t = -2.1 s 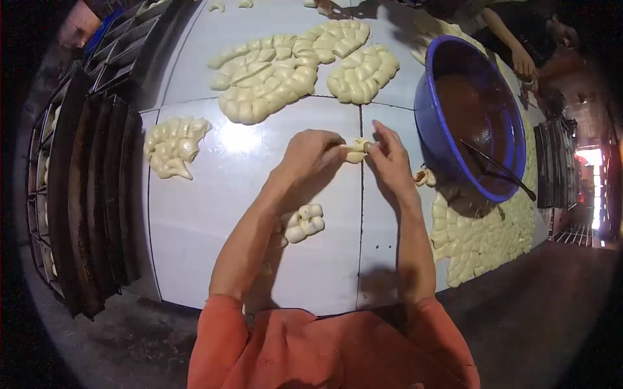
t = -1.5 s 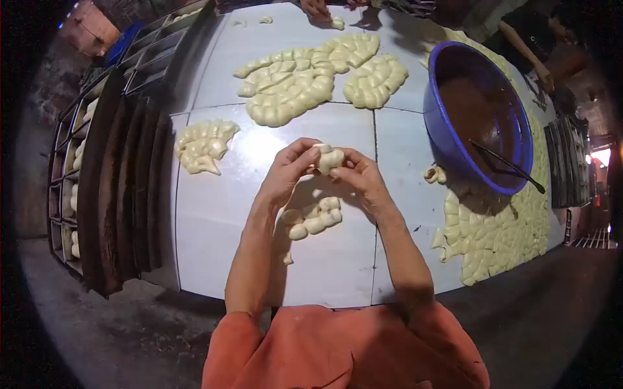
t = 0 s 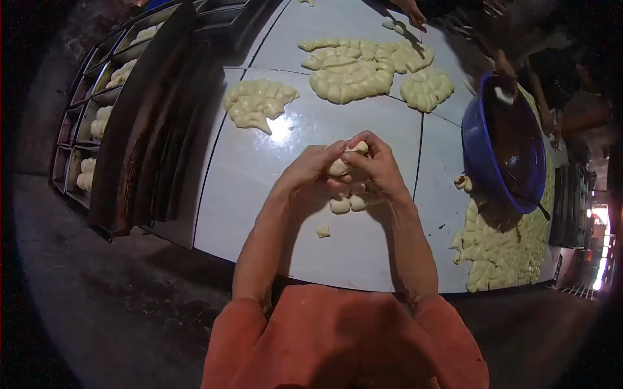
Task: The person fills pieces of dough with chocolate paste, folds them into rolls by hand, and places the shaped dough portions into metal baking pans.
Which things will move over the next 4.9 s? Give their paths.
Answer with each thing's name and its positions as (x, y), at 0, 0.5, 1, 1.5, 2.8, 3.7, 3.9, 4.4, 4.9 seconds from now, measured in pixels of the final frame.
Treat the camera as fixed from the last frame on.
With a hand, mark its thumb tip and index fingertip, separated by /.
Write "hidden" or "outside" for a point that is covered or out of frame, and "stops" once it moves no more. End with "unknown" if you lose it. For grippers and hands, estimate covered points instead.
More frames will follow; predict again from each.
pale dough piece: (349, 159) (341, 159) (353, 152) (362, 154) (479, 197) (496, 164) (516, 169) (448, 176) (425, 187)
left hand: (342, 138)/(352, 153) (343, 167)/(336, 137) (341, 164)/(339, 137) (336, 156)/(341, 138) (493, 211)/(478, 163) (449, 199)/(443, 189) (461, 199)/(458, 187) (433, 166)/(433, 164) (427, 165)/(422, 163)
right hand: (346, 152)/(351, 147) (345, 158)/(342, 152) (345, 152)/(347, 145) (353, 156)/(353, 151) (496, 188)/(489, 181) (496, 160)/(494, 163) (523, 157)/(518, 156) (452, 185)/(458, 166) (431, 171)/(426, 166)

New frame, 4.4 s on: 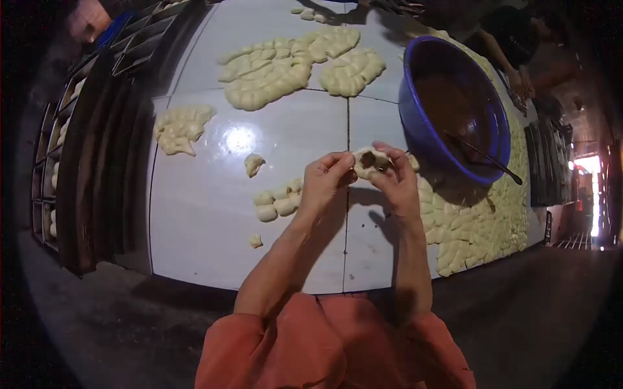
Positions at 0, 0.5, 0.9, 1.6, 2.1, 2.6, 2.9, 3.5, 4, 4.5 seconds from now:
pale dough piece: (369, 161) (343, 178) (342, 168) (343, 191) (328, 211) (314, 195) (315, 193) hidden hidden hidden
pale dough piece: (254, 164) (254, 164) (254, 164) (254, 164) (254, 164) (254, 164) (253, 161) (297, 191) (358, 202) (445, 135)
left hand: (350, 153)/(354, 150) (338, 155)/(339, 152) (339, 167)/(340, 159) (340, 177)/(342, 175) (314, 207)/(318, 200) (306, 201)/(304, 182) (274, 179)/(262, 154) (285, 189)/(285, 184) (381, 215)/(360, 161) (383, 195)/(378, 181)
right hand: (371, 170)/(379, 148) (344, 160)/(340, 155) (341, 179)/(343, 161) (342, 163)/(347, 181) (337, 213)/(336, 200) (321, 200)/(320, 186) (318, 202)/(319, 181) (302, 185)/(297, 179) (363, 199)/(360, 190) (448, 122)/(447, 124)

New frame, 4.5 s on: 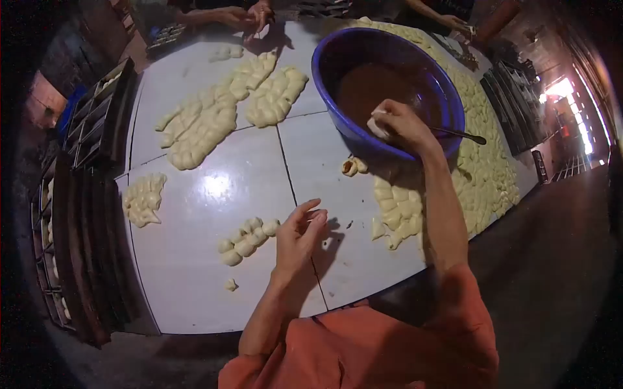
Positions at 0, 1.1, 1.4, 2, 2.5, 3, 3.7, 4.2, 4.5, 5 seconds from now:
cluster of filled dough rolls: (248, 240) (248, 240) (248, 240) (248, 240) (248, 240) (251, 230) (236, 246) (232, 255) (172, 291) hidden
pale dough piece: (380, 126) (286, 188) (270, 199) (268, 213) (262, 229) (264, 217) hidden hidden hidden hidden
left hand: (322, 213)/(318, 200) (268, 193)/(271, 184) (261, 200)/(258, 189) (255, 214)/(258, 202) (250, 216)/(251, 209) (258, 236)/(247, 214) (237, 271)/(211, 228) (230, 261)/(225, 250) (170, 305)/(157, 293) unknown
right hand: (376, 112)/(377, 114) (284, 206)/(279, 175) (268, 201)/(267, 195) (262, 209)/(261, 198) (257, 229)/(255, 214) (266, 220)/(260, 206) (256, 259)/(233, 220) (233, 262)/(230, 248) (181, 300)/(170, 281) unknown

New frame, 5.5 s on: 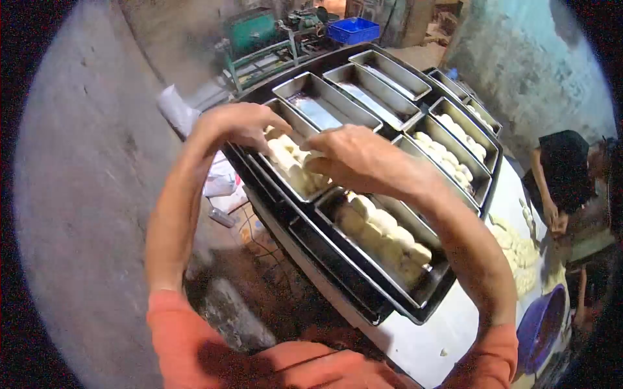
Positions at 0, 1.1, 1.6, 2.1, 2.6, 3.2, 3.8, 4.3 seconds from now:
cluster of filled dough rolls: (292, 160) (277, 140) stops
pale dough piece: hidden hidden (476, 246) (481, 253) (480, 258) (482, 262) (493, 281) (480, 331)
left hand: (261, 154)/(292, 133) (462, 278)/(459, 264) (467, 242)/(471, 235) (465, 240)/(474, 229) (469, 246)/(467, 242) (472, 260)/(478, 247) (470, 265)/(471, 261) (480, 300)/(488, 282)
right hand: (313, 162)/(312, 147) (479, 262)/(483, 257) (477, 248)/(477, 246) (480, 250)/(479, 251) (480, 257)/(478, 259) (483, 265)/(485, 262) (491, 282)/(490, 284) (493, 326)/(489, 325)

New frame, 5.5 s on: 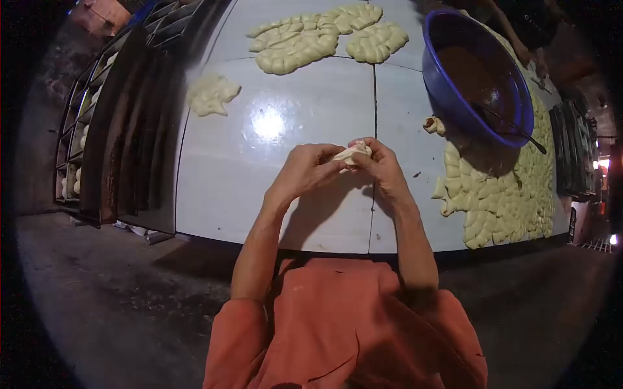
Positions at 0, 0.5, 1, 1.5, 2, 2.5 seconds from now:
pale dough piece: (354, 154) (345, 149) (367, 156) (399, 188) (418, 174) (479, 138)
left hand: (342, 163)/(341, 147) (324, 156)/(327, 150) (369, 164)/(362, 140) (408, 198)/(399, 152) (361, 163)/(351, 137) (309, 150)/(303, 138)
right hand: (351, 151)/(348, 146) (337, 151)/(337, 148) (374, 153)/(367, 144) (397, 190)/(398, 176) (420, 179)/(423, 174) (492, 131)/(488, 126)

